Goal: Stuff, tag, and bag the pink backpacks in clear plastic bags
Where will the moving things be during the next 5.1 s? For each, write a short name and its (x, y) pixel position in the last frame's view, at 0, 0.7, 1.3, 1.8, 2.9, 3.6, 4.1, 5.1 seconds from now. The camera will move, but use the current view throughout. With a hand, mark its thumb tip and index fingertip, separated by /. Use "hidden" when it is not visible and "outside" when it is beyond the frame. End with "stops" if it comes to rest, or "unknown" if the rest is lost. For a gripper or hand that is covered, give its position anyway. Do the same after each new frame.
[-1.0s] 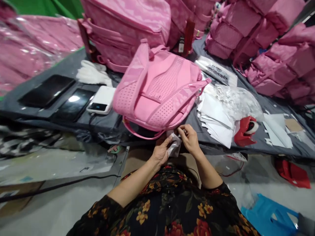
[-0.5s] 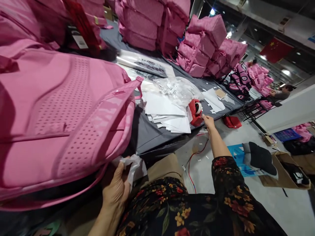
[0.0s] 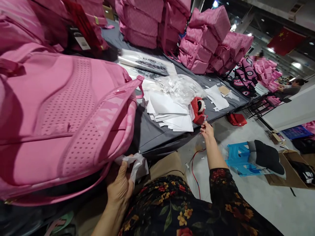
pink backpack with perforated straps: (64, 121) (64, 121) (64, 121) (64, 121) (91, 141) (118, 141) (119, 146) (115, 148)
small white wrapping paper: (137, 166) (130, 166) (129, 168) (130, 169) hidden hidden hidden hidden
left hand: (127, 159)/(126, 156) (123, 159)/(121, 153) (119, 160)/(121, 153) (123, 157)/(119, 156) outside (20, 64)/outside (15, 76)/(10, 78) (63, 83)/(53, 84)
right hand: (203, 118)/(205, 123) (123, 153)/(126, 155) (119, 156)/(129, 153) (127, 155)/(126, 159) (155, 174)/(156, 167) (69, 85)/(46, 73) (21, 88)/outside (131, 122)/(128, 120)

